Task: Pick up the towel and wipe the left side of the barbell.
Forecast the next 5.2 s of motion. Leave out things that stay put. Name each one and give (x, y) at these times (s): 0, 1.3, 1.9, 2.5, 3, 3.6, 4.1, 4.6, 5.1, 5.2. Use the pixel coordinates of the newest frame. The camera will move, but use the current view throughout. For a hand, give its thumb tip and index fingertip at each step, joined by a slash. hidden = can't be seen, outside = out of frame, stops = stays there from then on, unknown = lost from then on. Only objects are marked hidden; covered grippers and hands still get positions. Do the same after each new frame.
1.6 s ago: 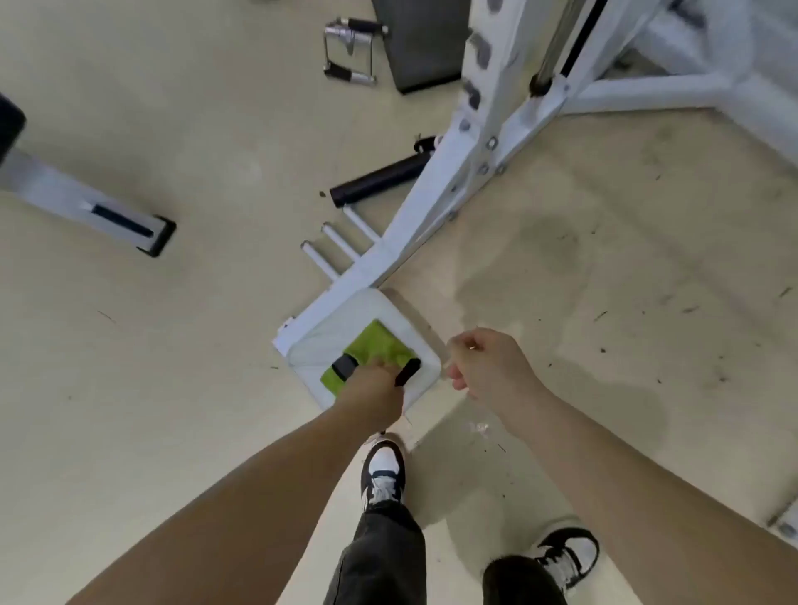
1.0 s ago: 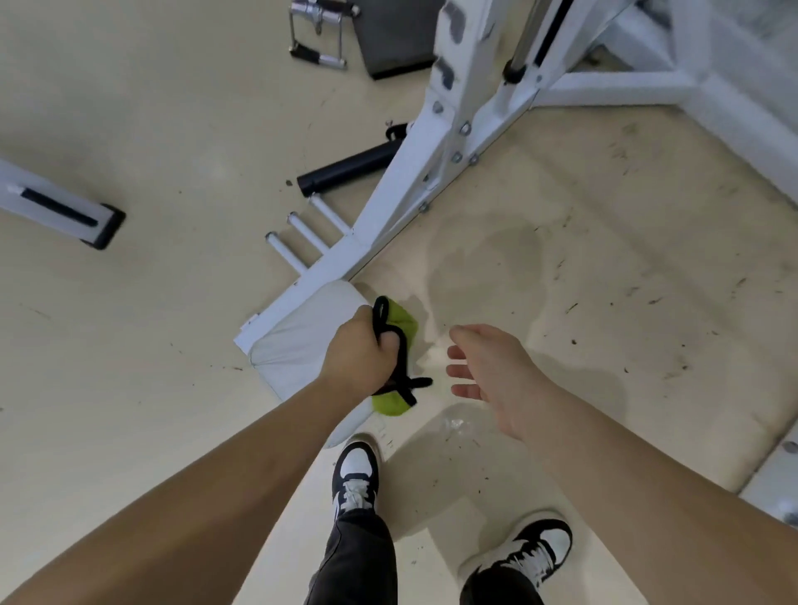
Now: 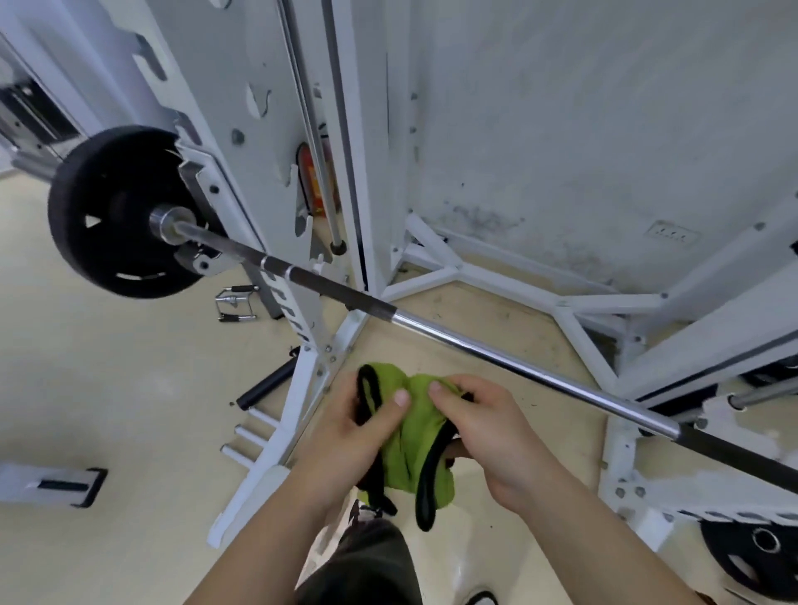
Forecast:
green and gray towel: (407, 437) (499, 360) (419, 330) (400, 321) (359, 298) (342, 292) (329, 285) (365, 298) (324, 288) (321, 290)
left hand: (410, 393)/(401, 381) (479, 381)/(504, 340) (420, 342)/(440, 322) (405, 340)/(424, 309) (363, 333)/(392, 294) (324, 319)/(358, 281) (323, 309)/(341, 273) (371, 285)/(359, 286) (342, 270)/(332, 280) (341, 273)/(330, 282)
right hand: (431, 384)/(419, 400) (553, 376)/(548, 375) (545, 371)/(544, 370) (479, 344)/(483, 327) (419, 323)/(420, 316) (423, 325)/(419, 323) (421, 327)/(417, 322) (418, 328)/(418, 318) (419, 322)/(420, 319) (419, 321)/(420, 317)

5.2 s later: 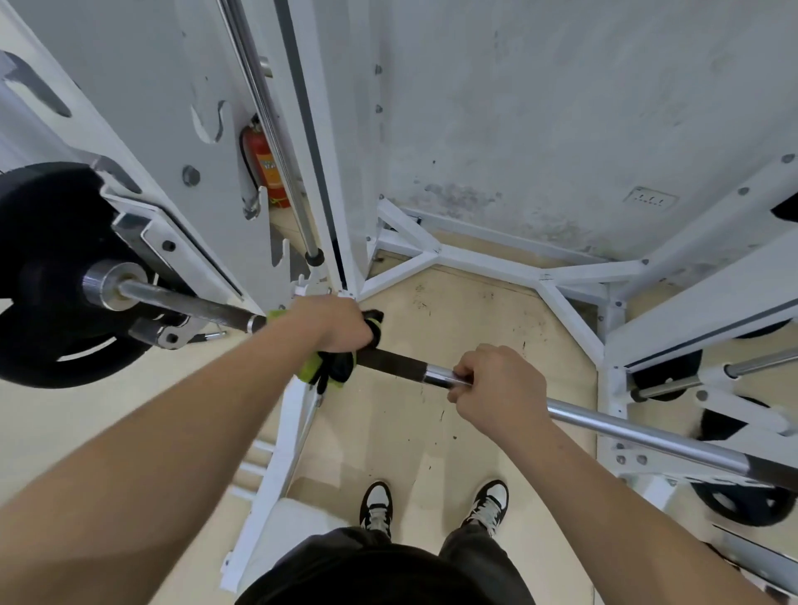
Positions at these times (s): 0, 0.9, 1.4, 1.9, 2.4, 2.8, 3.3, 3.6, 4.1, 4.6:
green and gray towel: (332, 355) (343, 345) (250, 329) (96, 286) (154, 307) (184, 315) (206, 312) (266, 329) (336, 348) (326, 361)
left hand: (352, 331)/(340, 343) (301, 380)/(329, 324) (263, 372)/(270, 316) (64, 315)/(46, 276) (184, 360)/(177, 330) (208, 364)/(213, 335) (197, 348)/(201, 316) (265, 370)/(263, 328) (341, 392)/(336, 332) (367, 327)/(336, 340)
right hand: (456, 380)/(454, 374) (399, 375)/(410, 345) (313, 345)/(321, 326) (247, 326)/(257, 320) (260, 322)/(261, 322) (260, 323)/(260, 325) (253, 323)/(258, 327) (296, 345)/(301, 330) (373, 360)/(378, 353) (391, 358)/(384, 353)

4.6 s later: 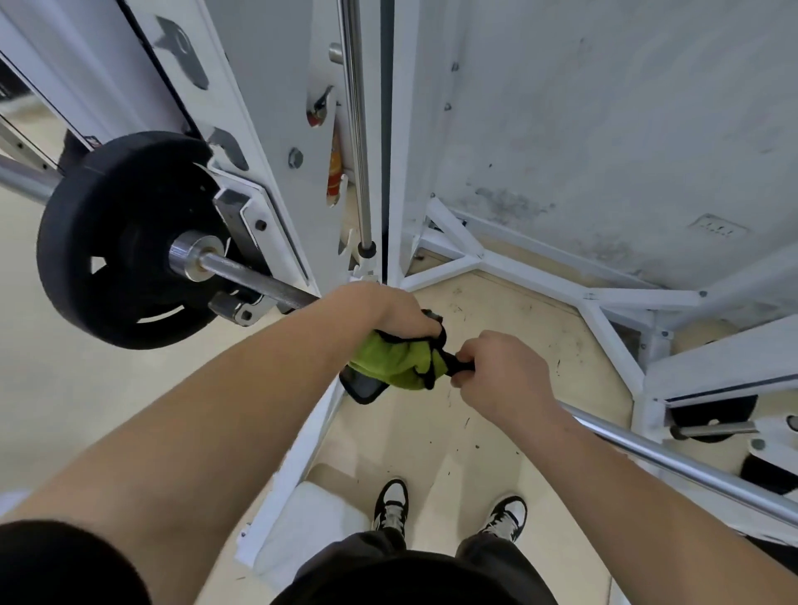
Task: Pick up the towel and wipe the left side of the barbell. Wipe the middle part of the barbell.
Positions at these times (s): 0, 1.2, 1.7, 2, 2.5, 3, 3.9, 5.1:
green and gray towel: (397, 358) (501, 394) (578, 418) (619, 442) (706, 481) (794, 515) (675, 482) (761, 507)
left hand: (442, 330)/(407, 339) (549, 378)/(528, 368) (595, 445)/(607, 397) (629, 448)/(635, 404) (686, 516)/(726, 469) (797, 541)/outside (730, 451)/(672, 463) (751, 522)/(785, 481)
right hand: (464, 364)/(455, 358) (575, 421)/(582, 410) (754, 526)/(766, 482) outside outside outside outside outside

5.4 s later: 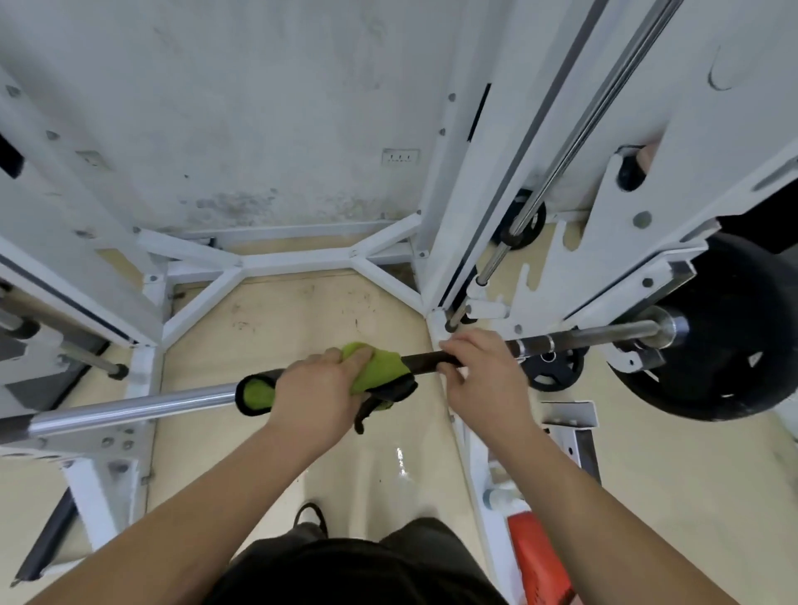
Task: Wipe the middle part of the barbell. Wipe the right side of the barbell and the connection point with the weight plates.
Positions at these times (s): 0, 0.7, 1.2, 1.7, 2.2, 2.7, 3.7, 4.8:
green and gray towel: (355, 374) (433, 363) (458, 366) (481, 363) (557, 347) (588, 353) (652, 331) (536, 348)
left hand: (361, 399)/(365, 355) (447, 382)/(449, 338) (386, 389)/(392, 343) (410, 392)/(410, 348) (492, 380)/(492, 326) (553, 374)/(554, 327) (649, 343)/(678, 311) (539, 351)/(528, 333)
right hand: (445, 367)/(443, 353) (521, 377)/(511, 368) (426, 391)/(424, 349) (473, 368)/(471, 342) (570, 354)/(565, 328) (632, 352)/(610, 339) (770, 315)/outside (738, 310)/(792, 262)

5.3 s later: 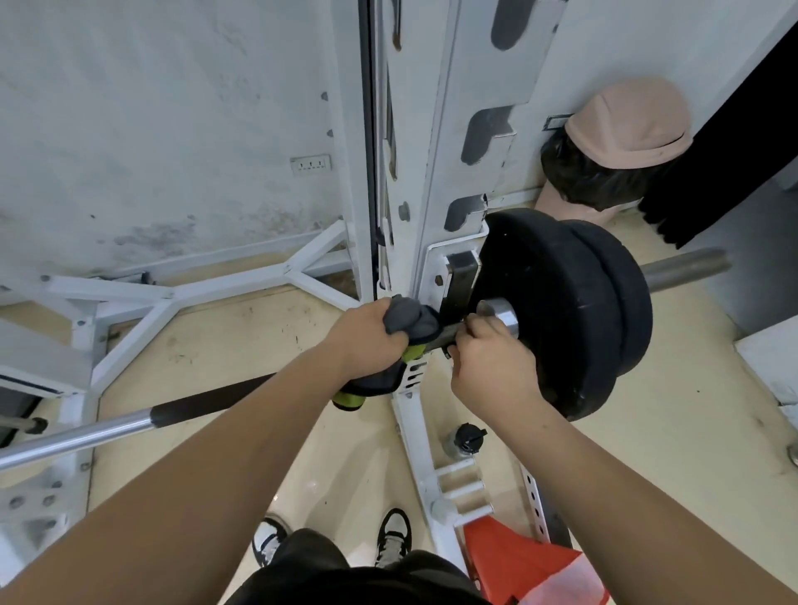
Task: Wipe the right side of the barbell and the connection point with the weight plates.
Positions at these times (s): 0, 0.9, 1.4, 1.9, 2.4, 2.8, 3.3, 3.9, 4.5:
green and gray towel: (397, 347) (331, 365) (384, 368) (358, 373) (357, 377) (452, 343) (437, 358) (393, 384) (394, 385)
left hand: (394, 337)/(395, 325) (327, 372)/(321, 353) (398, 357)/(390, 350) (378, 382)/(390, 354) (377, 406)/(385, 369) (449, 350)/(434, 331) (425, 351)/(433, 339) (371, 407)/(393, 374) (375, 405)/(407, 363)
right hand: (463, 360)/(465, 348) (463, 340)/(471, 341) (473, 330)/(464, 297) (485, 343)/(464, 312) (462, 385)/(466, 325) (458, 375)/(466, 328) (456, 376)/(470, 326) (457, 377)/(465, 323) (456, 376)/(464, 319)

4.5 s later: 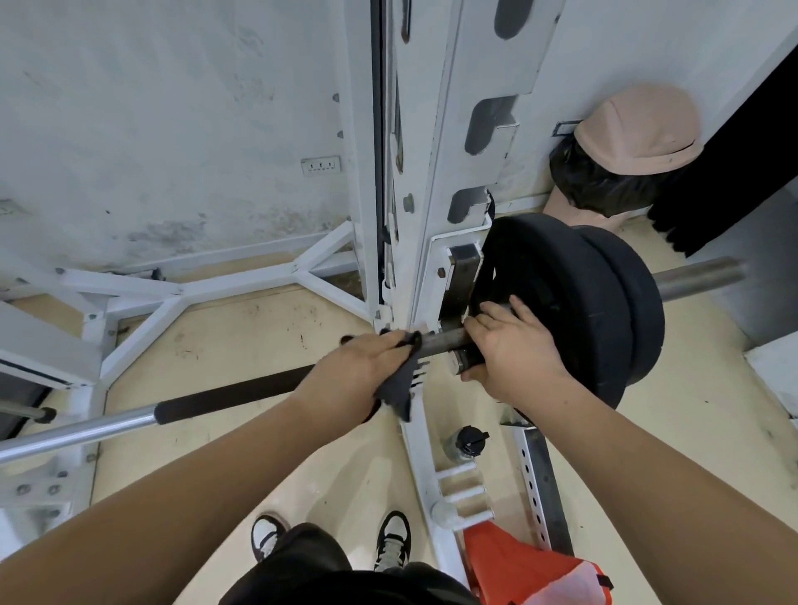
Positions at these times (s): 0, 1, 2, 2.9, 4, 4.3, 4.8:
green and gray towel: (394, 375) (387, 367) (427, 358) (408, 363) (424, 338) (398, 371) (394, 367)
left hand: (376, 394)/(408, 353) (405, 341)/(392, 342) (435, 330)/(421, 338) (407, 351)/(404, 340) (408, 376)/(433, 323) (361, 373)/(377, 341) (378, 372)/(391, 351)

